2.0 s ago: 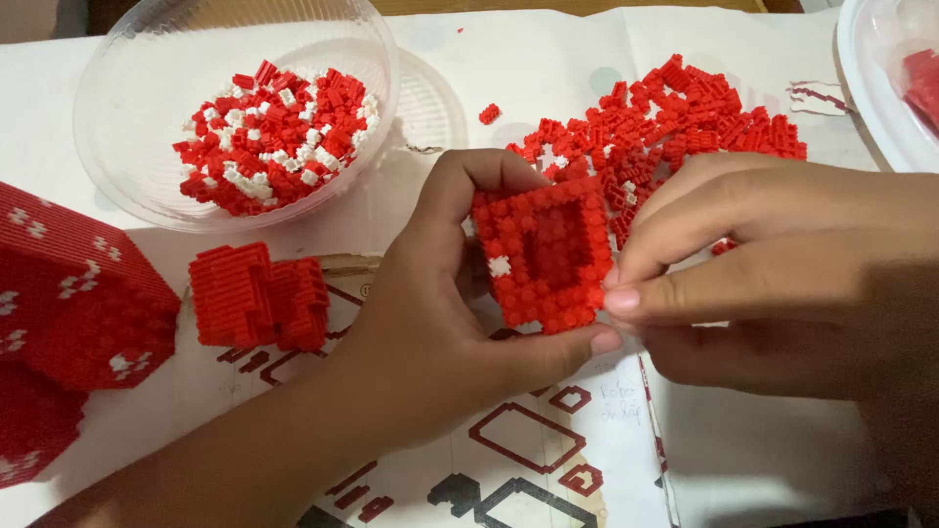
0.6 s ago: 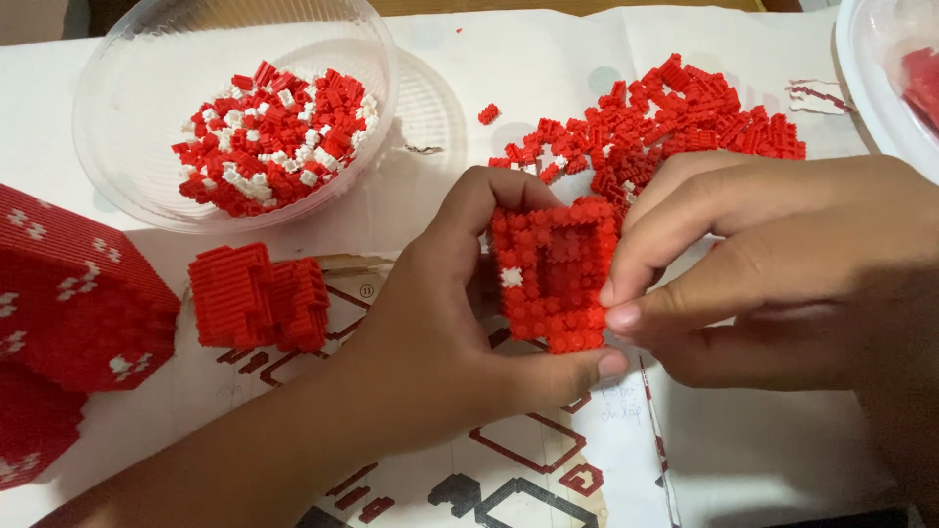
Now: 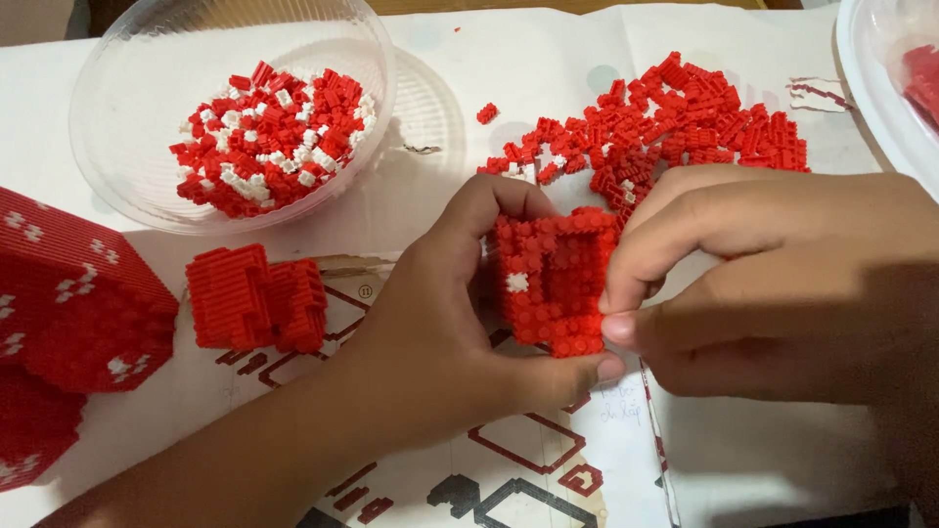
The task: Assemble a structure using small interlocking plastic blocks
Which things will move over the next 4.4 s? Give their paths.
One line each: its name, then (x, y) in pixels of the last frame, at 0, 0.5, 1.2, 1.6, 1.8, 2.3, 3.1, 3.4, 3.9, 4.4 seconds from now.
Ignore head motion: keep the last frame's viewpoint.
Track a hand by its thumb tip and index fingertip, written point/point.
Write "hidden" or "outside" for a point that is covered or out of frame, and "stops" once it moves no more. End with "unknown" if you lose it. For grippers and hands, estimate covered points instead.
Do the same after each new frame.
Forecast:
hollow red block structure with a white brick: (556, 280) (557, 286) (526, 236) (533, 246) (535, 250) (559, 232) (569, 265) (562, 283) (564, 302) (559, 295)
left hand: (615, 380)/(560, 248) (613, 384)/(561, 254) (595, 311)/(515, 185) (609, 332)/(515, 202) (613, 341)/(520, 205) (597, 308)/(556, 190) (549, 230)/(587, 236) (531, 218)/(597, 300) (534, 224)/(550, 330) (541, 228)/(554, 317)
right hand: (623, 327)/(626, 355) (640, 360)/(619, 362) (597, 286)/(612, 302) (594, 292)/(558, 184) (595, 301)/(544, 181) (622, 272)/(551, 192) (579, 314)/(598, 239) (568, 312)/(580, 232) (613, 281)/(588, 239) (591, 315)/(584, 233)

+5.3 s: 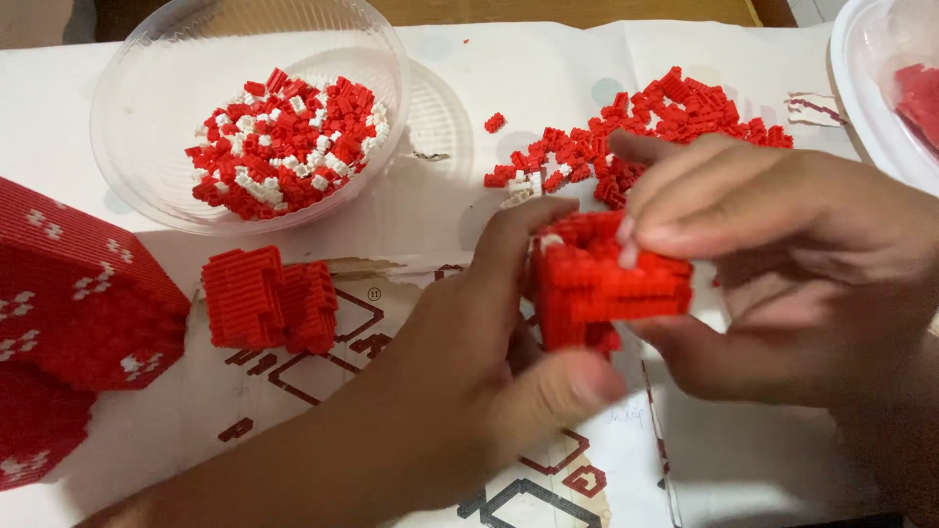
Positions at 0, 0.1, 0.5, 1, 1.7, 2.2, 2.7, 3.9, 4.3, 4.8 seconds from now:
hollow red block structure with a white brick: (605, 279) (615, 279) (616, 290) (611, 286) (617, 277) (635, 280) (629, 267) (637, 246) (623, 242) (619, 244)
left hand: (619, 376)/(584, 210) (615, 356)/(558, 193) (606, 305)/(599, 260) (602, 304)/(597, 253) (605, 302)/(602, 238) (612, 330)/(622, 254) (605, 306)/(607, 238) (600, 316)/(630, 306) (615, 311)/(641, 297) (620, 317)/(655, 299)
right hand: (639, 321)/(670, 234) (643, 333)/(683, 246) (616, 332)/(635, 252) (613, 325)/(623, 261) (625, 317)/(652, 216) (638, 325)/(669, 258) (620, 308)/(663, 220) (815, 319)/(699, 79) (702, 301)/(561, 167) (671, 305)/(578, 197)

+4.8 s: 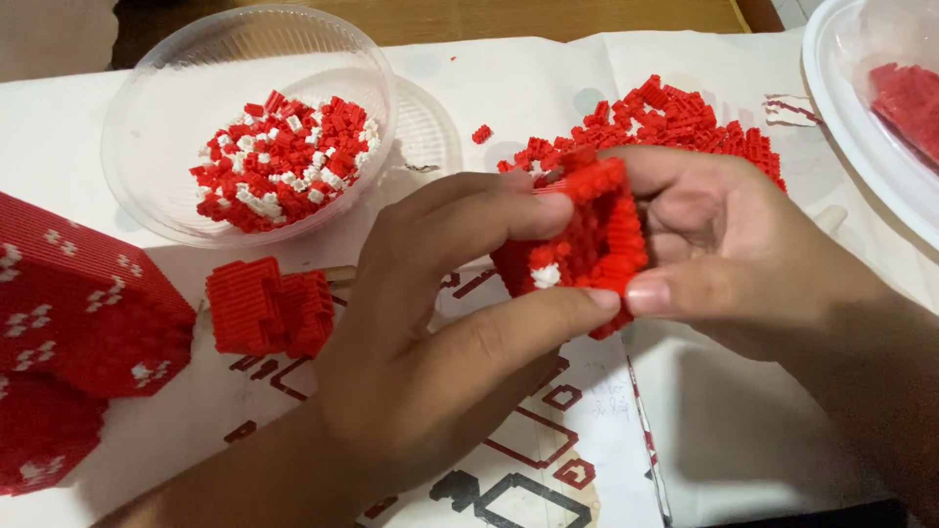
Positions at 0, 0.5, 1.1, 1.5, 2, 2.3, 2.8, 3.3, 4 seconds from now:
hollow red block structure with a white brick: (580, 242) (576, 245) (581, 262) (592, 252) (591, 261) stops
left hand: (576, 307)/(606, 290) (578, 317)/(594, 266) (606, 360)/(542, 221) (571, 308)/(536, 214) (585, 337)/(552, 236) (579, 335)/(568, 242) (579, 328)/(554, 233) (579, 337)/(559, 242) (579, 322)/(555, 233)
right hand: (628, 296)/(549, 201) (598, 263)/(541, 234) (618, 275)/(553, 248) (646, 259)/(550, 255) (637, 285)/(550, 239) (629, 285)/(555, 251) (619, 284)/(564, 261) (636, 292)/(569, 260) (618, 285)/(546, 239)

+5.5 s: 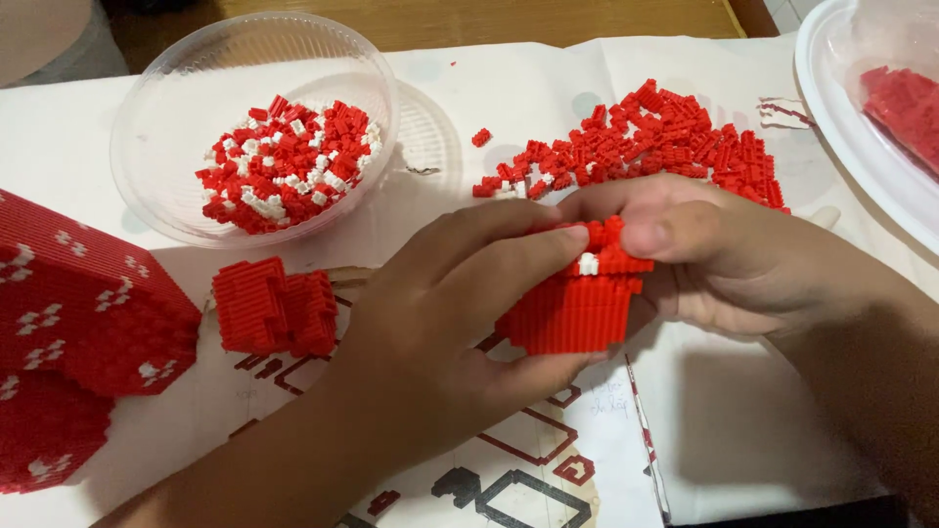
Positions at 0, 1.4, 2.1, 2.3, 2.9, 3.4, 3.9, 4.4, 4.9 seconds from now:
hollow red block structure with a white brick: (575, 290) (566, 255) (572, 240) (576, 250) (537, 236) (537, 272) (551, 288) (556, 296) (547, 243)
left hand: (597, 327)/(573, 238) (599, 323)/(543, 195) (586, 325)/(540, 186) (499, 239)/(534, 162) (566, 294)/(493, 142) (593, 334)/(545, 218) (556, 329)/(554, 171) (563, 324)/(559, 190) (585, 328)/(498, 178)
right hand: (623, 241)/(528, 241) (665, 308)/(618, 104) (595, 295)/(615, 152) (602, 315)/(629, 184) (613, 274)/(595, 175) (582, 295)/(563, 205) (578, 378)/(568, 274) (569, 338)/(572, 307) (619, 254)/(593, 197)

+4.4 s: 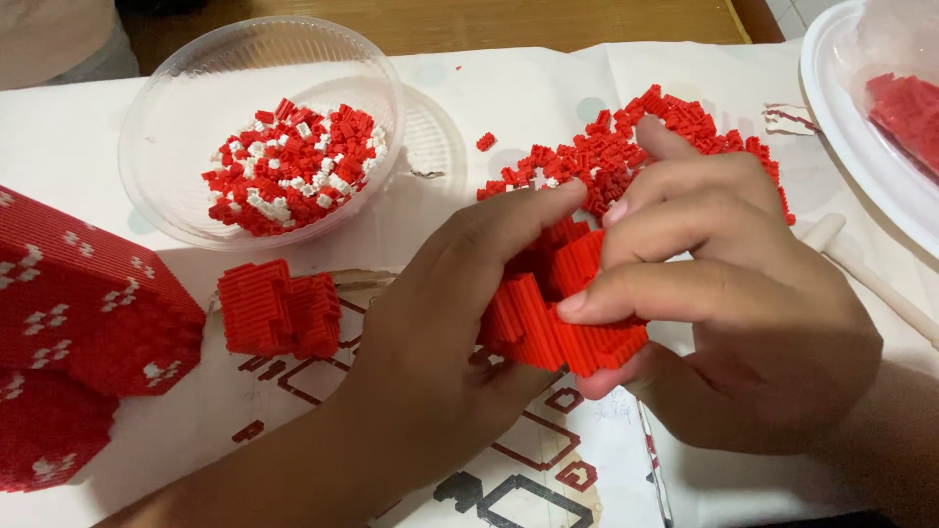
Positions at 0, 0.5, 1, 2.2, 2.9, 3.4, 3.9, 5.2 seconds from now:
hollow red block structure with a white brick: (560, 305) (552, 252) (564, 277) (558, 315) (565, 259) (558, 246) (591, 281) (583, 315)
left hand: (567, 333)/(565, 200) (589, 337)/(504, 188) (584, 347)/(560, 230) (618, 400)/(553, 251) (582, 309)/(568, 228) (578, 318)/(537, 184) (607, 353)/(582, 220) (617, 390)/(600, 252)
right hand: (574, 347)/(577, 317) (624, 264)/(598, 206) (636, 325)/(612, 256) (625, 376)/(632, 287) (630, 291)/(621, 268) (620, 293)/(614, 203) (625, 360)/(651, 151) (615, 382)/(647, 302)

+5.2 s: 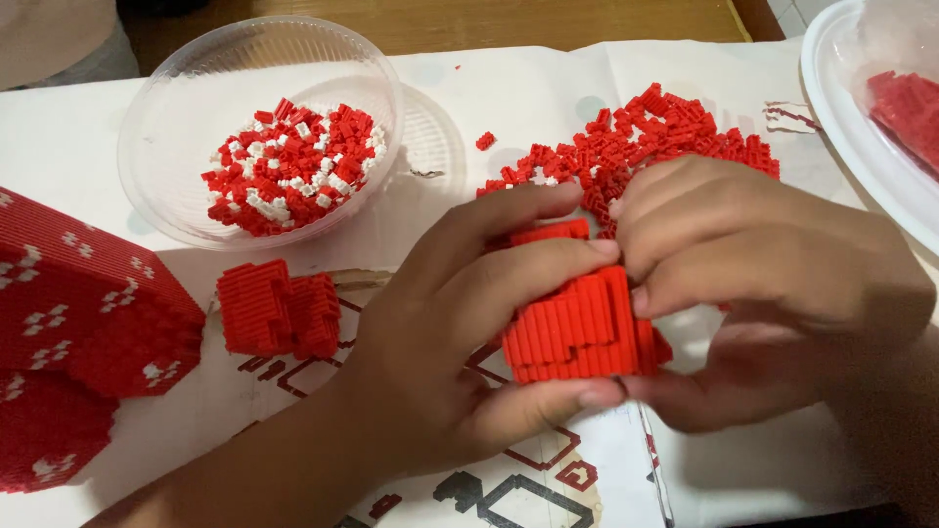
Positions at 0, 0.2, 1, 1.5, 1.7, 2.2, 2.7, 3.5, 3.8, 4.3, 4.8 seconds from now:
hollow red block structure with a white brick: (580, 315) (577, 318) (580, 309) (588, 305) (585, 304) (592, 304) (588, 296) (572, 282) (552, 259) (541, 262) (524, 242)
left hand: (613, 391)/(596, 252) (615, 391)/(594, 264) (611, 404)/(553, 290) (600, 378)/(586, 306) (595, 368)/(579, 299) (589, 365)/(584, 308) (604, 381)/(567, 238) (523, 263)/(544, 216) (550, 289)/(551, 215) (594, 323)/(552, 219) (544, 257)/(531, 200)
right hand: (612, 382)/(643, 302) (617, 367)/(643, 311) (623, 369)/(645, 300) (634, 347)/(646, 257) (617, 342)/(614, 265) (617, 333)/(629, 289) (632, 344)/(634, 238) (689, 280)/(572, 218) (616, 294)/(572, 207) (616, 273)/(561, 203) (614, 243)/(568, 203)

